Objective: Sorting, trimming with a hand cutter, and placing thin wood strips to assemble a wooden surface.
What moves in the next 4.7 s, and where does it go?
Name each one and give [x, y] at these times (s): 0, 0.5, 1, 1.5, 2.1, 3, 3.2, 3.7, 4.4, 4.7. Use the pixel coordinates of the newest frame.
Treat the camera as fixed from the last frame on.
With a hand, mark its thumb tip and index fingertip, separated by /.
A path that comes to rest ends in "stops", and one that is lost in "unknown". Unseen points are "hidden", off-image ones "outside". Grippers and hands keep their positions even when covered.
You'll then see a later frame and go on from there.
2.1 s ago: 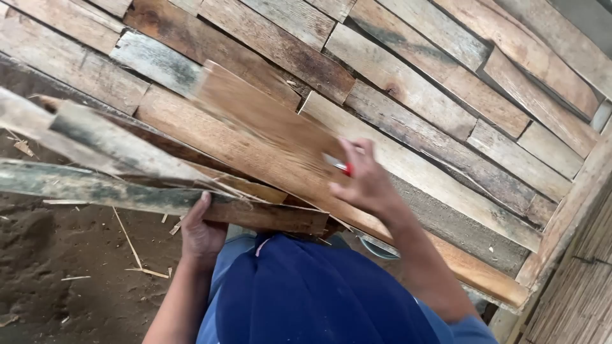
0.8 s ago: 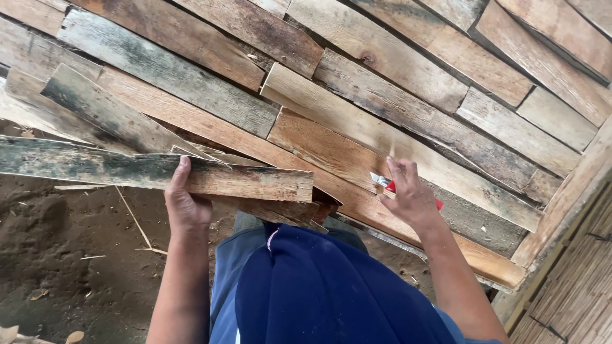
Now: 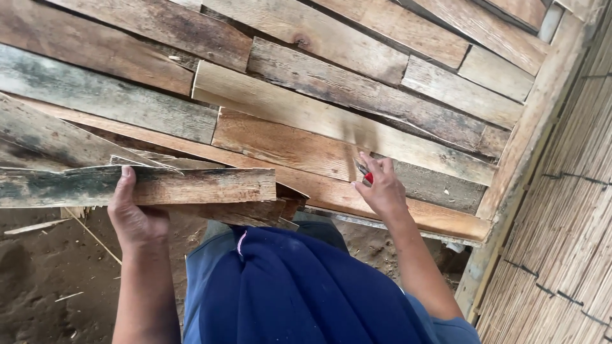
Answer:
red utility knife: [367, 177] [383, 159] [386, 149] [388, 148] [390, 148] [362, 171] [365, 172] [287, 200] [319, 189] [348, 202]
short orange-brown wood strip: [287, 145] [292, 144] [292, 144] [292, 144] [292, 144] [289, 144] [278, 156] stops
bundle of thin wood strips: [124, 164] [127, 162] [141, 143] [140, 141] [140, 143] [135, 146] [137, 144] [131, 147] [190, 127] [221, 131]
long wood strip with dark green stains: [129, 186] [131, 185] [137, 162] [130, 162] [131, 163] [125, 167] [118, 164] [118, 167] [144, 146] [184, 149]
grey weathered wood strip: [62, 139] [64, 134] [95, 107] [102, 101] [107, 104] [101, 114] [102, 104] [134, 129] [199, 131] [241, 136]
left hand: [129, 167]/[133, 164] [138, 165]/[140, 161] [169, 153]/[177, 144] [173, 153]/[182, 146] [172, 157]/[181, 150] [174, 159]/[183, 151] [175, 156]/[187, 149] [178, 171]/[191, 159] [208, 176]/[228, 156] [245, 180]/[263, 162]
right hand: [357, 186]/[365, 154] [380, 161]/[384, 137] [383, 156]/[383, 133] [379, 155]/[381, 131] [382, 153]/[381, 130] [349, 184]/[356, 151] [350, 171]/[356, 151] [272, 201]/[256, 173] [307, 191]/[303, 178] [340, 204]/[333, 193]

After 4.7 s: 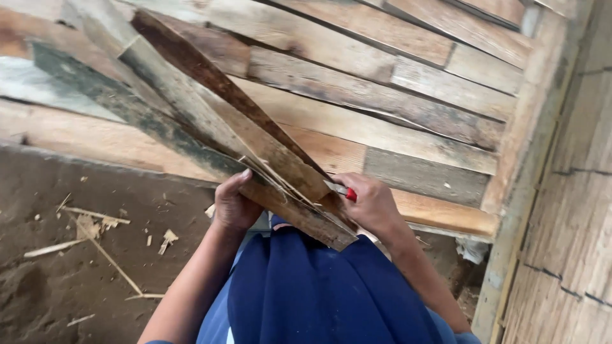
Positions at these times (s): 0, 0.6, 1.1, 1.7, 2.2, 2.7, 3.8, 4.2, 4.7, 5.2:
red utility knife: [347, 192] [525, 215] [474, 174] [461, 77] [507, 60] [446, 109] [438, 102] [502, 158] [507, 203] [505, 199]
bundle of thin wood strips: [225, 129] [303, 118] [337, 78] [341, 55] [336, 51] [333, 40] [328, 43] [364, 79] stops
long wood strip with dark green stains: [191, 148] [322, 150] [343, 88] [324, 42] outside [456, 56] stops
grey weathered wood strip: [244, 134] [318, 103] [345, 55] [367, 44] [373, 42] [363, 9] [379, 44] [433, 118] [457, 184] [457, 183]
short speckled tan wood strip: hidden hidden hidden [395, 98] [395, 101] [395, 96] [430, 62] stops
left hand: [248, 175]/[265, 159] [353, 143]/[350, 130] [373, 84]/[367, 83] [384, 71]/[384, 69] [380, 47]/[378, 55] [374, 35]/[378, 49] [383, 51]/[350, 56] [389, 89]/[356, 68] [424, 200]/[434, 174] [423, 189]/[433, 173]
right hand: [340, 195]/[332, 184] [509, 197]/[512, 189] [465, 166]/[474, 144] [456, 76]/[453, 60] [501, 53]/[506, 49] [427, 117]/[439, 80] [426, 111]/[437, 87] [484, 170]/[495, 139] [496, 214]/[499, 188] [496, 205]/[496, 181]

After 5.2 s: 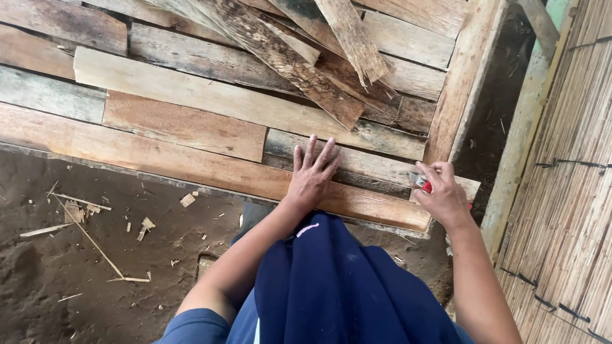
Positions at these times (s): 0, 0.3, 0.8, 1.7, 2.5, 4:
red utility knife: [427, 186] [426, 183] [424, 185] [435, 185] [441, 225] [396, 193]
grey weathered wood strip: [371, 168] [370, 165] [367, 162] [370, 163] [368, 163] [367, 182]
left hand: [332, 174]/[342, 156] [333, 172]/[343, 153] [333, 170]/[342, 151] [336, 172]/[346, 150] [402, 177]/[408, 174] [324, 190]/[325, 165]
right hand: [418, 194]/[417, 166] [417, 192]/[418, 164] [417, 188]/[418, 167] [424, 190]/[436, 174] [441, 207]/[436, 212] [389, 204]/[390, 178]

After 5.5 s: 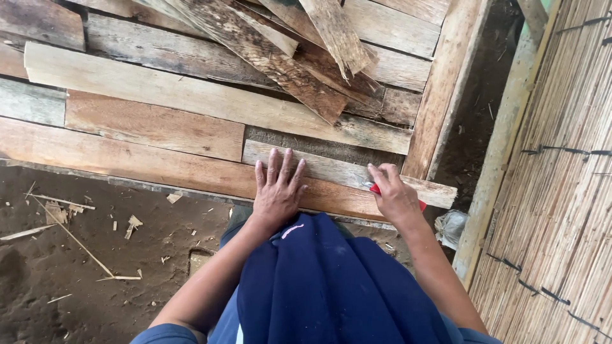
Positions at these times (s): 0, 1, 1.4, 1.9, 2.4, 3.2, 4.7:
red utility knife: [382, 190] [382, 193] [415, 196] [409, 215] [405, 191] [401, 191] [363, 190]
grey weathered wood strip: [349, 175] [349, 174] [348, 173] [348, 172] [350, 171] [346, 170] [291, 165]
left hand: [307, 187]/[305, 161] [307, 188]/[305, 161] [310, 188]/[309, 161] [381, 191]/[398, 170] [381, 192]/[397, 171] [380, 188]/[395, 173] [327, 175]/[337, 154]
right hand: [375, 193]/[369, 168] [376, 199]/[371, 167] [403, 199]/[407, 183] [401, 211]/[402, 210] [400, 191]/[402, 192] [398, 198]/[400, 199] [356, 191]/[362, 190]

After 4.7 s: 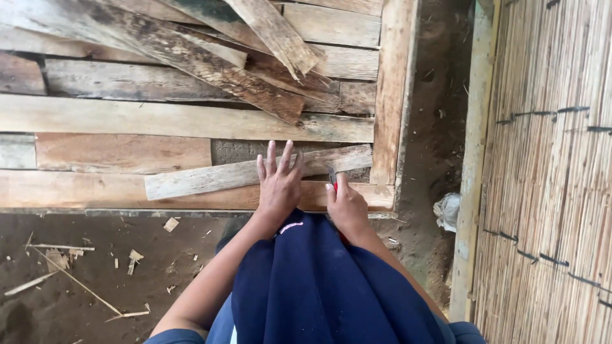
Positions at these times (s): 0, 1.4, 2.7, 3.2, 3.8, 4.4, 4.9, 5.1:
red utility knife: [335, 185] [318, 185] [337, 179] [345, 195] [378, 187] [379, 181] stops
grey weathered wood strip: [260, 172] [258, 173] [229, 196] [232, 188] [294, 163] [296, 156] stops
small pale wood offcut: hidden hidden [373, 185] [357, 101] stops
left hand: [297, 176]/[302, 154] [308, 177]/[306, 150] [302, 185]/[304, 176] [302, 182]/[322, 150] [214, 175]/[204, 155] [219, 171]/[214, 155] [220, 170]/[213, 151] [220, 170]/[213, 150]
right hand: [328, 187]/[335, 186] [317, 191]/[322, 190] [335, 183]/[339, 180] [322, 187]/[329, 163] [362, 176]/[374, 160] [365, 171]/[375, 158] [362, 169]/[371, 154] [362, 170]/[370, 156]

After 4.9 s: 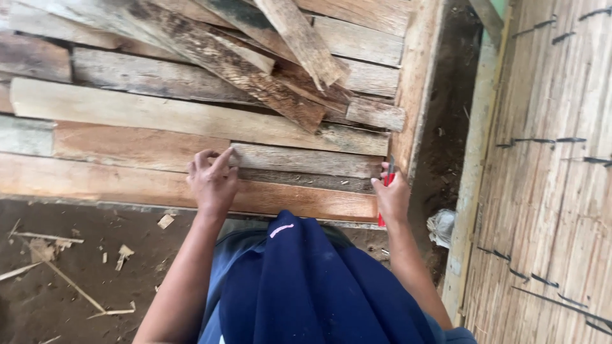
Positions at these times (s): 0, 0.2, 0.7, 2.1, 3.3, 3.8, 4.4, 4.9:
red utility knife: [386, 189] [386, 190] [386, 188] [318, 75] [279, 4] [308, 108] [366, 196] [394, 196]
long wood strip with dark green stains: [239, 19] [239, 19] [239, 19] [239, 19] outside [157, 107] [253, 185] [289, 200]
short speckled tan wood strip: [300, 40] [300, 40] [300, 40] [288, 21] [319, 19] stops
left hand: [235, 170]/[231, 151] [235, 170]/[231, 150] [234, 165]/[229, 149] [224, 158]/[225, 144] [202, 105]/[204, 84] [160, 104]/[155, 95] [238, 187]/[238, 179] [245, 202]/[248, 205]
right hand: [373, 180]/[383, 166] [373, 181]/[381, 168] [374, 179]/[382, 167] [314, 81]/[319, 73] outside [298, 97]/[298, 84] [357, 217]/[359, 210] [388, 207]/[389, 199]

